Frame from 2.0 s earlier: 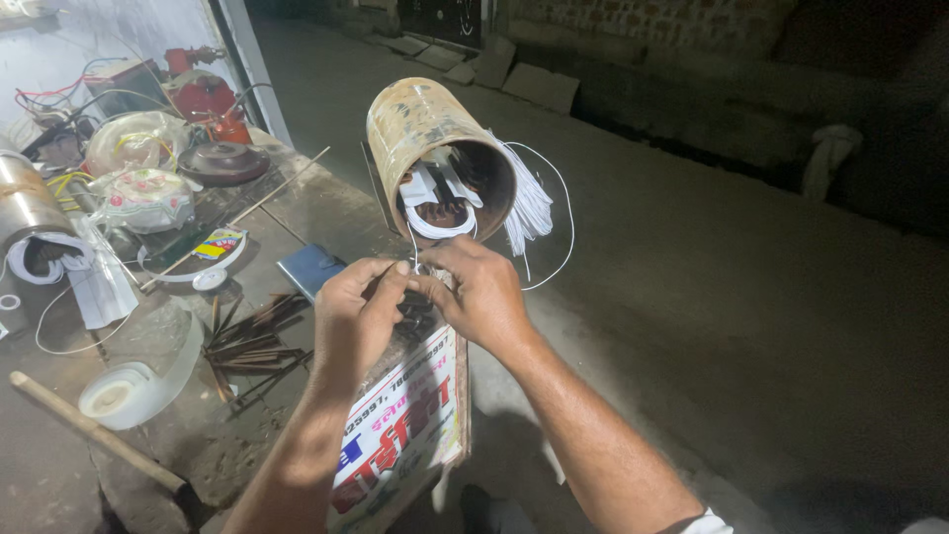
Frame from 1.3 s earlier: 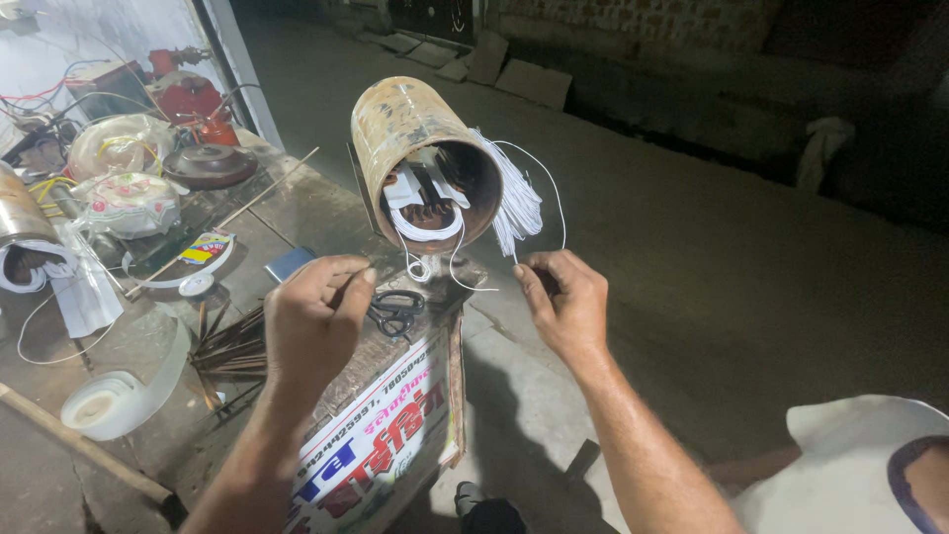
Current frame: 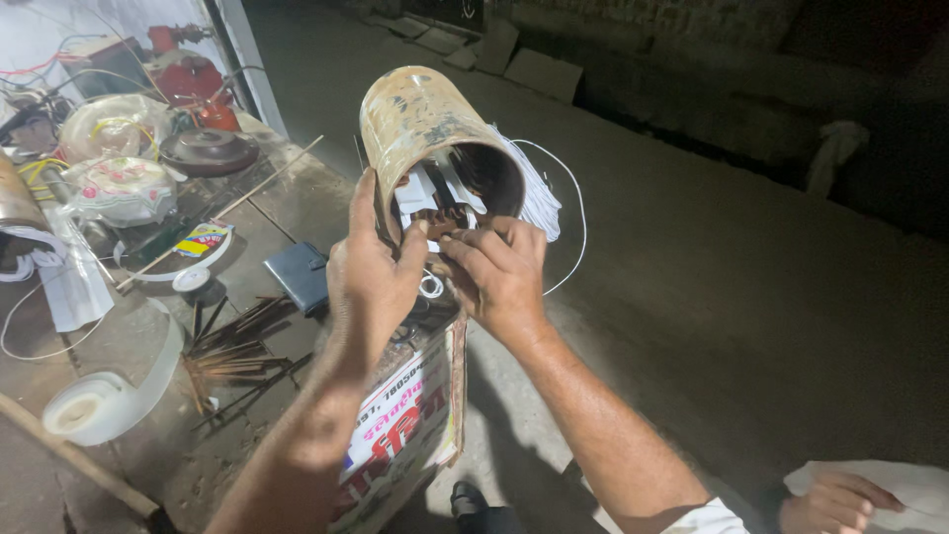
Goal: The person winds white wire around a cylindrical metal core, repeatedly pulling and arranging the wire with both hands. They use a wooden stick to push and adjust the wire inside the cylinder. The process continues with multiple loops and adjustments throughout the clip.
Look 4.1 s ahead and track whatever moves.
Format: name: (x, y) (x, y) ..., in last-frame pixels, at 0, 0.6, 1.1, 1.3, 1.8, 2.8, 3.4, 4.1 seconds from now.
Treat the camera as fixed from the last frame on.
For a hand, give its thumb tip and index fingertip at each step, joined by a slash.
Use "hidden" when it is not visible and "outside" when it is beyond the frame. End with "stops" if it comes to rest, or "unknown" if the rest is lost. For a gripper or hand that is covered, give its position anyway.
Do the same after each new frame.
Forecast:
cylindrical metal motor stator: (439, 153) (417, 141) (452, 149) (452, 143) (448, 141) (424, 126) (427, 128) (449, 140)
metal swivel cradle: (360, 160) (355, 174) (354, 192) (358, 200) (393, 227) (471, 227) (360, 212) (353, 199)
large bundle of white wire coils: (537, 196) (535, 220) (382, 172) (337, 157) (337, 208) (329, 227) (313, 206) (319, 158)
left hand: (421, 226)/(365, 163) (366, 285)/(343, 224) (293, 282)/(273, 243) (317, 282)/(289, 232) (461, 320)/(442, 247) (437, 264)/(432, 196) (443, 273)/(429, 233) (357, 226)/(349, 225)
right hand: (442, 271)/(444, 240) (371, 209)/(406, 137) (520, 154)/(530, 115) (518, 128)/(527, 101) (501, 118)/(517, 106) (453, 190)/(478, 161) (451, 187)/(471, 185) (545, 176)/(549, 141)

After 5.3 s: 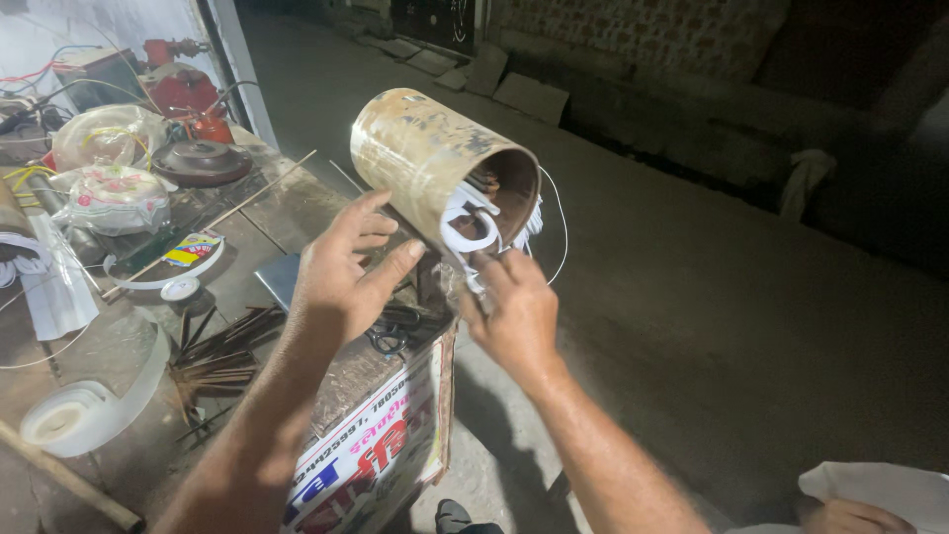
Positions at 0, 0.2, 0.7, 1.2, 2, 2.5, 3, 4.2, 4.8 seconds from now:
large bundle of white wire coils: (529, 223) (523, 219) (523, 219) (523, 219) (523, 219) (523, 219) (515, 220) (506, 216) (519, 236)
left hand: (419, 249)/(386, 189) (410, 236)/(373, 171) (389, 219)/(368, 159) (387, 232)/(367, 166) (369, 317)/(369, 284) (384, 345)/(375, 346) (358, 361)/(336, 331) (329, 442)/(324, 408) (359, 450)/(363, 411)
right hand: (463, 288)/(477, 260) (418, 301)/(438, 267) (414, 308)/(430, 264) (452, 213)/(470, 227) (366, 401)/(346, 356) (373, 429)/(359, 395) (526, 178)/(525, 175) (508, 171)/(516, 172) (479, 173)/(509, 168)

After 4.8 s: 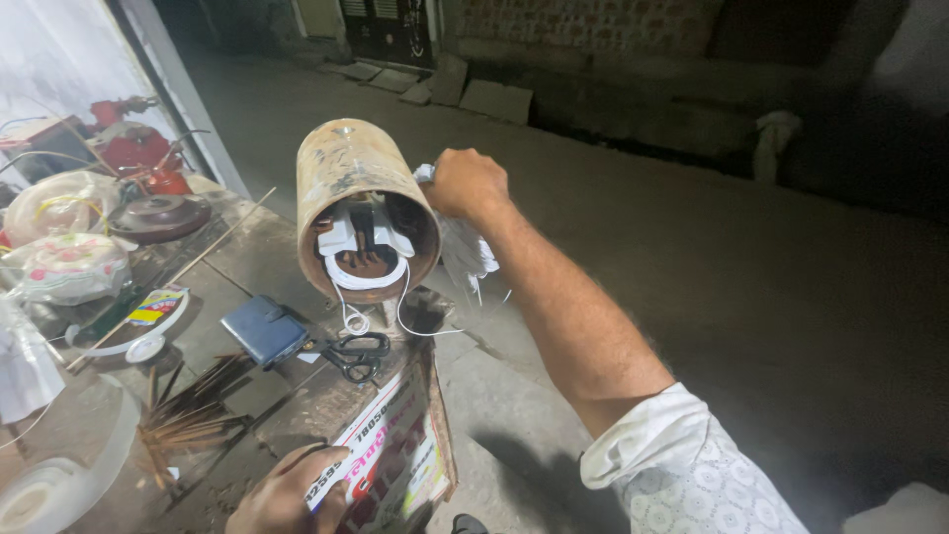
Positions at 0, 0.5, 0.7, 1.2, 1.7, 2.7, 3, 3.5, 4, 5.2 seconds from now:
large bundle of white wire coils: (467, 245) (466, 227) stops
single white wire coil: hidden hidden hidden (479, 179) (540, 173) (654, 305) (619, 346) (547, 377) (538, 486) (531, 415)
left hand: (338, 489)/(338, 448) (327, 511)/(334, 464) (328, 511)/(339, 466) (325, 514)/(333, 488) (343, 531)/(340, 491) (566, 307)/(551, 248) (594, 340)/(620, 288) (514, 328)/(553, 327) (551, 466)/(567, 455) (504, 467)/(508, 467)
right hand: (415, 190)/(447, 179) (446, 162)/(458, 182) (436, 170)/(455, 180) (483, 157)/(481, 165) (554, 143)/(546, 152) (563, 277)/(554, 277) (526, 303)/(520, 282) outside/(463, 514) (485, 395)/(474, 339) (513, 226)/(510, 230)

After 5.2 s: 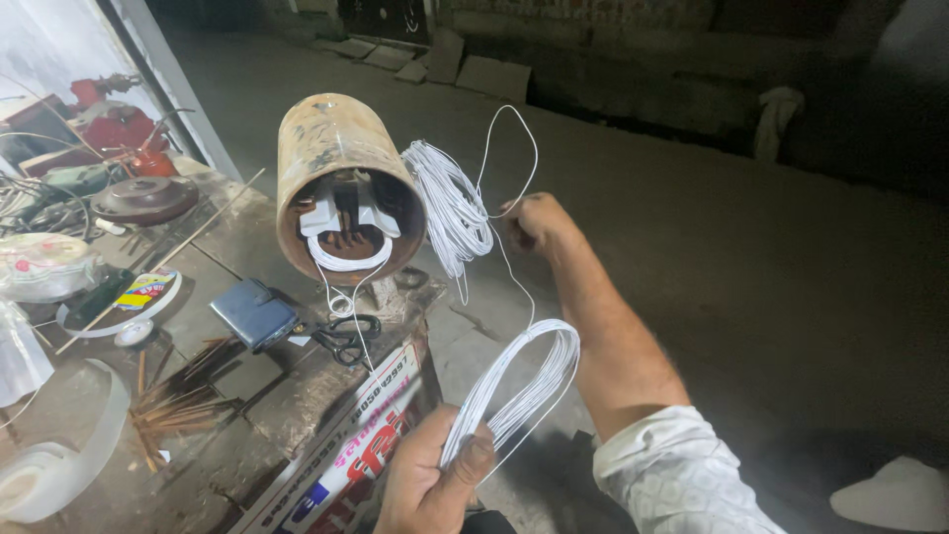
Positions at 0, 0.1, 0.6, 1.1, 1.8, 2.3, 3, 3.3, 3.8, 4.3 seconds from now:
large bundle of white wire coils: (449, 205) (449, 205) (449, 205) (449, 205) (449, 205) (427, 211) (457, 214) stops
single white wire coil: (512, 393) (516, 380) (512, 337) (537, 355) hidden hidden outside outside outside (356, 527)
left hand: (483, 445)/(489, 445) (489, 437)/(494, 435) (510, 387)/(509, 381) (522, 420)/(528, 399) (440, 508)/(443, 479) (400, 512)/(409, 487) outside outside outside/(214, 447) (275, 516)/(263, 444)
right hand: (500, 205)/(497, 210) (498, 201)/(493, 217) (512, 172)/(513, 177) (489, 59)/(495, 61) (520, 157)/(530, 138) (426, 189)/(410, 163) (406, 137)/(391, 139) (413, 145)/(420, 111) (527, 212)/(525, 172) (639, 345)/(626, 311)

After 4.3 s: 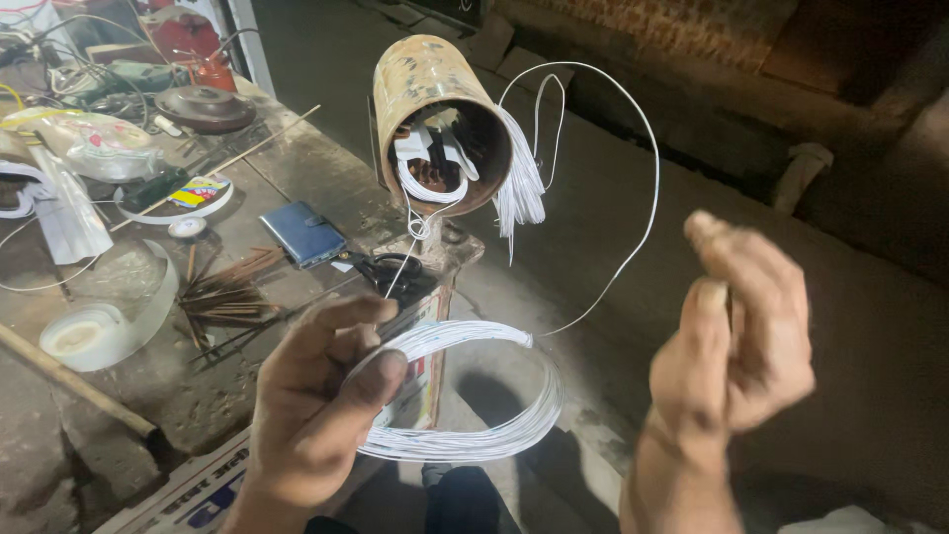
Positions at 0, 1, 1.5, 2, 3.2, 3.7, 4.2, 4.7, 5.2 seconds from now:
single white wire coil: (452, 392) (455, 398) (463, 401) (450, 399) (390, 345) (409, 334) (423, 321) (395, 286) (371, 271)
left hand: (390, 364)/(385, 307) (395, 386)/(396, 356) (384, 400)/(384, 376) (398, 392)/(391, 359) (394, 349)/(425, 246) (408, 291)/(401, 240) (376, 271)/(411, 263) (353, 229)/(383, 218) (330, 228)/(355, 202)
right hand: (744, 281)/(734, 255) (526, 122)/(508, 125) (537, 117)/(530, 112) (603, 309)/(591, 280) (431, 450)/(461, 288) (455, 410)/(488, 301) (453, 416)/(504, 305) (486, 319)/(483, 319) (492, 366)/(496, 301)

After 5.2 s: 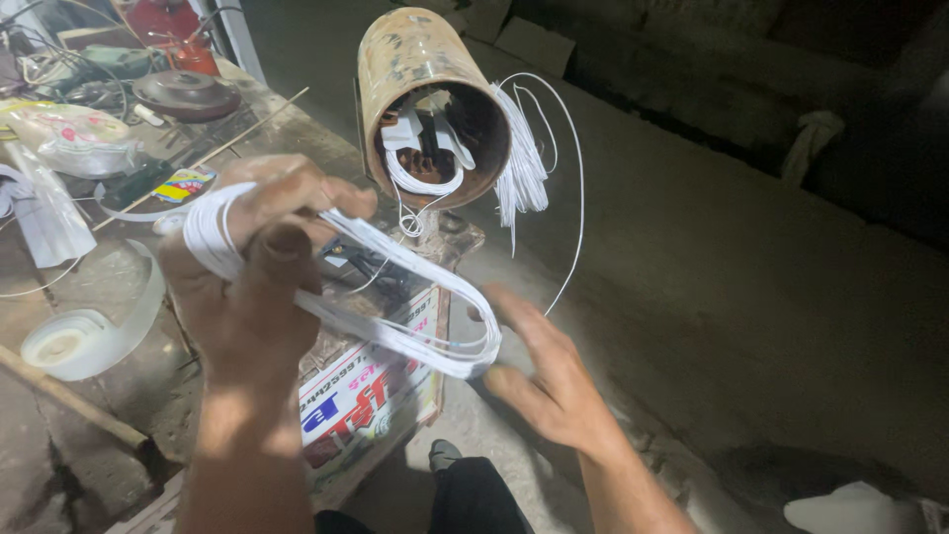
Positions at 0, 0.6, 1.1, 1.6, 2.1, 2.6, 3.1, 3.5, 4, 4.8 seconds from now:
single white wire coil: (348, 282) (360, 290) (408, 316) (420, 320) (430, 340) (441, 363) (457, 312) (439, 319) (475, 308) (482, 300)
left hand: (286, 245)/(321, 208) (285, 264)/(323, 234) (373, 288)/(419, 251) (379, 239)/(407, 256) (369, 234)/(409, 267) (351, 194)/(393, 255) (386, 243)/(423, 251) (365, 225)/(394, 254) (379, 211)/(411, 235) (453, 294)/(448, 252)
right hand: (489, 376)/(492, 303) (465, 374)/(490, 326) (446, 330)/(477, 235) (453, 396)/(459, 286) (460, 390)/(470, 300) (440, 306)/(439, 277) (459, 264)/(452, 243) (466, 286)/(464, 269) (469, 267)/(494, 230) (493, 222)/(489, 202)

